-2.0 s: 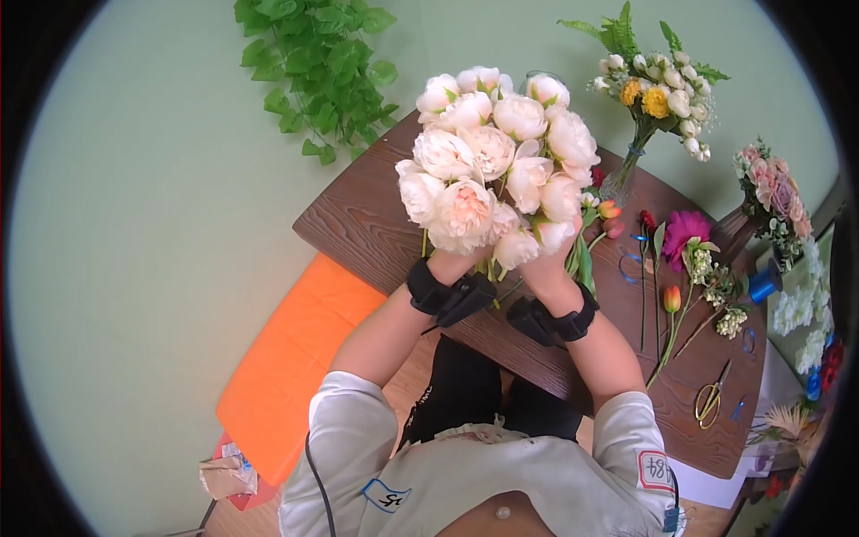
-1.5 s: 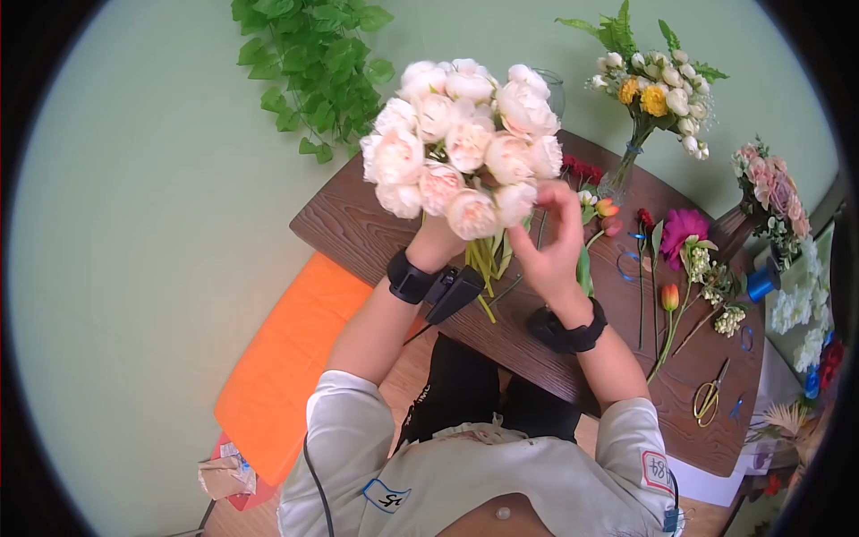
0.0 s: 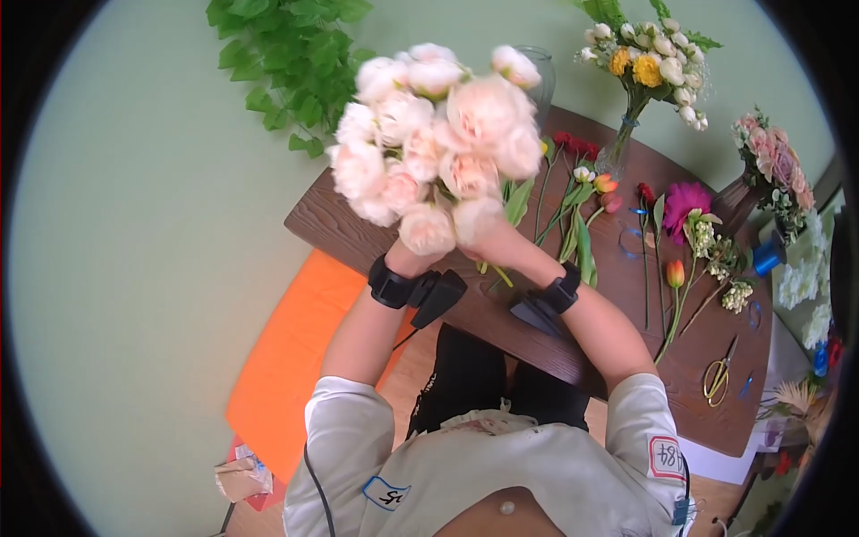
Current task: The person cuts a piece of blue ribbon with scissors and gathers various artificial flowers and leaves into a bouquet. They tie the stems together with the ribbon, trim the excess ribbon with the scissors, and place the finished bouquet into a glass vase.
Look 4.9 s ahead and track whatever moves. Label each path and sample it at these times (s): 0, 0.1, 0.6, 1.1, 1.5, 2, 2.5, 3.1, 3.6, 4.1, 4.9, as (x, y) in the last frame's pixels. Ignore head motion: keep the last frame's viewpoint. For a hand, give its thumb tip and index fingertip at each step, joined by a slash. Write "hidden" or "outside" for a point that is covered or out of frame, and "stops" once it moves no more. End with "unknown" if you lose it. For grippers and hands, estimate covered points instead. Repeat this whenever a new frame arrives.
bouquet of pale pink peonies: (436, 158) (401, 146) (292, 151) (300, 153) (321, 153) (335, 144) (346, 134) (355, 130) (362, 137) (301, 147) (306, 145)
pale peony sprig with light green stem: hidden (480, 165) (480, 165) (449, 179) (444, 178) (426, 112) (381, 141) hidden hidden hidden hidden
left hand: (453, 206)/(453, 187) (431, 181)/(432, 185) (356, 157)/(344, 193) (355, 169)/(340, 204) (380, 170)/(360, 205) (382, 156)/(371, 196) (365, 140)/(387, 182) (418, 146)/(404, 175) (410, 142)/(405, 179) (339, 142)/(341, 185) unknown
right hand: (445, 239)/(445, 236) (425, 235)/(431, 240) (390, 245)/(393, 236) (438, 211)/(444, 217) (445, 205)/(448, 209) (440, 160)/(446, 158) (425, 223)/(426, 212) (430, 220)/(432, 209) (420, 219)/(430, 216) (422, 190)/(439, 203) (416, 210)/(423, 206)

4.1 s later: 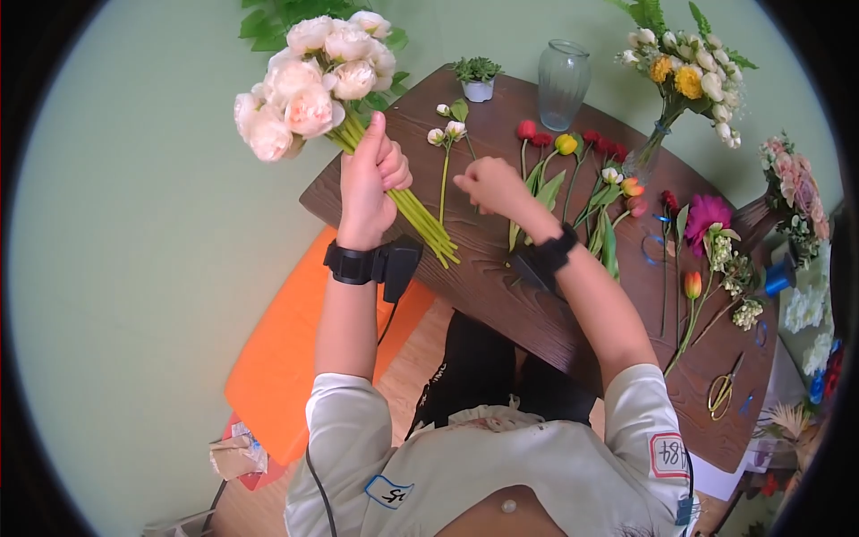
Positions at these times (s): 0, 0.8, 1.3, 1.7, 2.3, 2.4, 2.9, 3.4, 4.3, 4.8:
bouquet of pale pink peonies: (336, 118) (339, 116) (342, 115) (355, 112) (382, 99) (375, 97) (374, 96) (408, 97) (437, 169) (404, 134)
three-bloom pale peony sprig: (446, 162) (448, 157) (465, 107) (461, 97) (550, 73) (556, 68) (494, 96) (623, 89) (517, 70) (542, 107)
right hand: (455, 175)/(470, 190) (442, 196)/(449, 192) (475, 161)/(483, 159) (475, 186)/(481, 179) (531, 143)/(540, 141) (536, 138)/(543, 137) (516, 173)/(509, 158) (569, 141)/(558, 132) (508, 183)/(501, 176) (513, 174)/(507, 174)

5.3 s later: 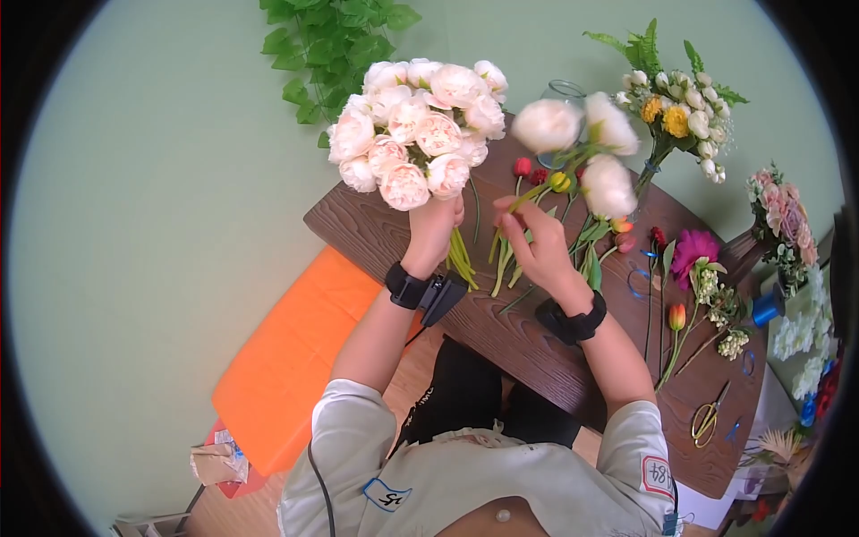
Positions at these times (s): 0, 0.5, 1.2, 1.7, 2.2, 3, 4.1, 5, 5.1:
bouquet of pale pink peonies: (419, 154) (460, 151) (457, 154) (453, 147) (445, 140) (476, 151) (496, 156) (496, 165) (492, 171)
three-bloom pale peony sprig: (561, 166) (533, 147) (565, 174) (559, 148) (531, 162) (533, 152) (545, 148) hidden hidden
left hand: (458, 170)/(454, 191) (480, 191)/(486, 198) (478, 193)/(479, 184) (462, 164)/(486, 193) (469, 161)/(485, 190) (488, 179)/(499, 199) (510, 190)/(514, 198) (516, 197)/(521, 209) (516, 196)/(521, 210)
right hand: (506, 220)/(501, 207) (485, 221)/(483, 192) (487, 225)/(501, 157) (528, 207)/(532, 145) (527, 231)/(531, 171) (506, 203)/(498, 161) (514, 207)/(540, 154) (508, 230)/(507, 214) (511, 233)/(511, 218)

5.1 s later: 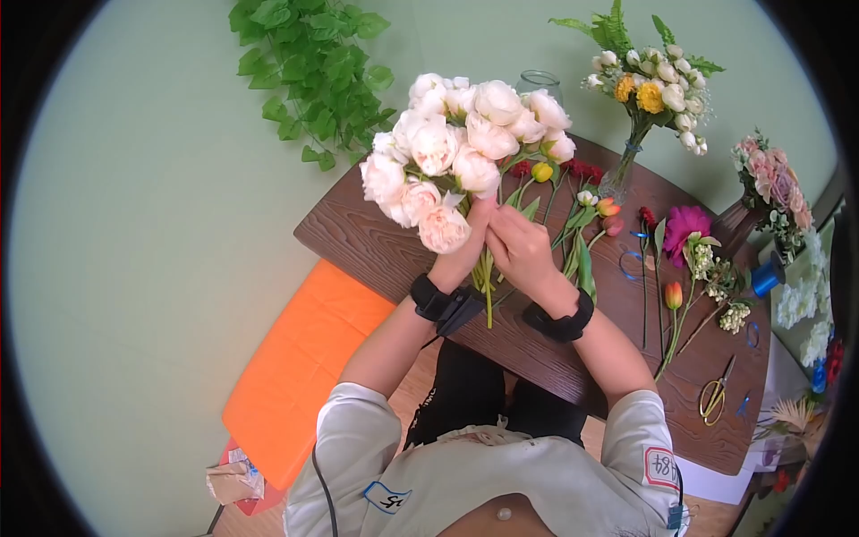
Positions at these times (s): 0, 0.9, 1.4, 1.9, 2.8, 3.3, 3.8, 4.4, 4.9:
bouquet of pale pink peonies: (463, 168) (519, 175) (541, 144) (620, 120) (642, 169) (685, 197) (430, 118) (357, 129) (354, 130)
white bud with leaf on dark stem: hidden hidden hidden (465, 172) (465, 172) (465, 172) (451, 165) (443, 160) (458, 157)
left hand: (488, 190)/(497, 203) (497, 225)/(497, 190) (537, 219)/(535, 210) (495, 203)/(528, 200) (605, 235)/(598, 203) (642, 245)/(640, 237) (462, 169)/(454, 196) (398, 181)/(387, 209) (395, 178)/(385, 209)
right hand: (487, 227)/(485, 212) (487, 231)/(494, 189) (513, 166)/(520, 158) (577, 133)/(578, 134) (592, 186)/(593, 174) (640, 209)/(640, 207) (470, 168)/(471, 163) (448, 187)/(448, 187) (465, 180)/(470, 177)

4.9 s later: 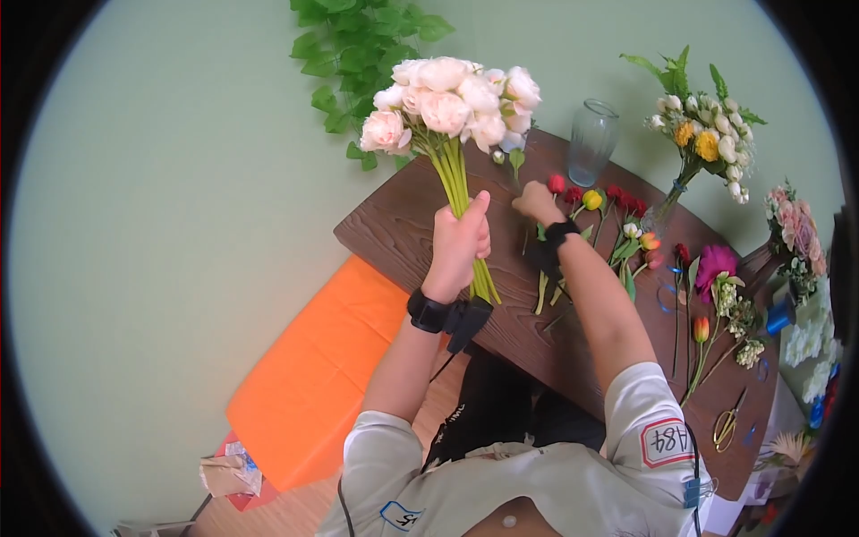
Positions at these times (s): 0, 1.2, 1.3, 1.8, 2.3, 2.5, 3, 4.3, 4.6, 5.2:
bouquet of pale pink peonies: (448, 134) (507, 135) (509, 135) (578, 182) (594, 193) (613, 165) (622, 166) (682, 176) (609, 134) (724, 257)
white bud with leaf on dark stem: (517, 176) (534, 149) (536, 152) hidden hidden hidden hidden hidden hidden hidden
curled piece of blue ribbon: (762, 368) (762, 368) (762, 368) (762, 368) (762, 368) (762, 368) (762, 368) hidden hidden (684, 283)
left hand: (485, 192)/(471, 222) (541, 196)/(524, 209) (536, 196)/(524, 209) (567, 239)/(566, 224) (587, 241)/(585, 233) (613, 228)/(611, 233) (623, 243)/(613, 252) (684, 251)/(670, 266) (636, 218)/(622, 238) (705, 315)/(698, 325)
right hand: (523, 200)/(527, 198) (525, 251)/(530, 239) (526, 249)/(533, 237) (546, 238)/(532, 211) (595, 218)/(576, 200) (583, 214)/(566, 184) (630, 225)/(622, 206) (764, 367)/(763, 368) (765, 363)/(769, 363) (701, 293)/(698, 290)

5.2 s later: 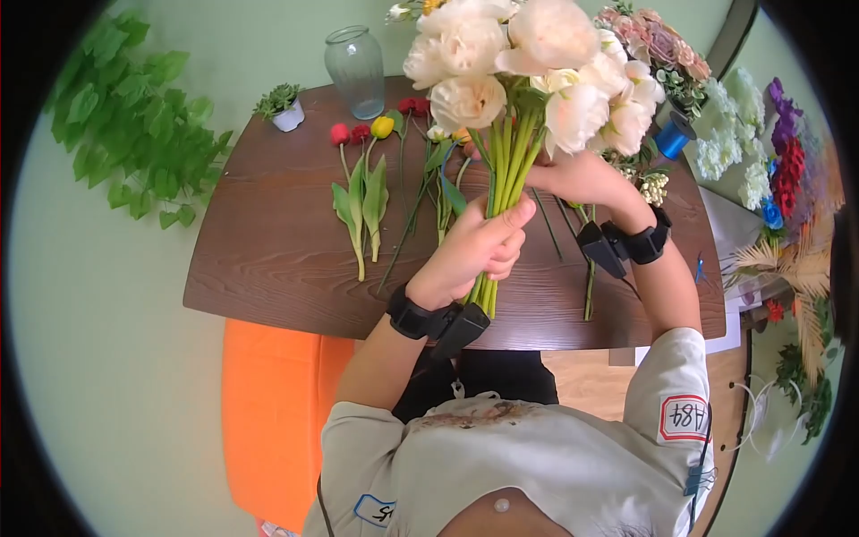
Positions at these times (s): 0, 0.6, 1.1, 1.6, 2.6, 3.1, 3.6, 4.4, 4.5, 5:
bouquet of pale pink peonies: (521, 110) (492, 110) (479, 115) (484, 111) (412, 111) (329, 124) (296, 135) (344, 133) (341, 131) (359, 135)
curled piece of blue ribbon: (489, 168) (500, 186) (502, 179) (503, 177) (480, 144) hidden hidden hidden hidden hidden
white flower with leaf on long dark stem: (427, 175) (427, 175) (427, 175) (427, 175) (427, 175) (427, 175) (429, 132) (380, 160) (377, 159) (365, 170)
left hand: (526, 198)/(529, 211) (499, 196)/(509, 198) (492, 183)/(506, 206) (503, 186)/(513, 165) (435, 181)/(461, 181) (362, 183)/(382, 211) (336, 191)/(359, 216) (371, 187)/(407, 200) (370, 190)/(404, 202) (429, 209)/(403, 203)
right hand: (516, 169)/(514, 165) (508, 177)/(507, 164) (518, 184)/(514, 180) (522, 186)/(529, 193) (501, 147)/(503, 150) (456, 164)/(464, 158) (436, 127)/(445, 129) (377, 160)/(375, 177) (381, 160)/(381, 173) (374, 174)/(373, 177)

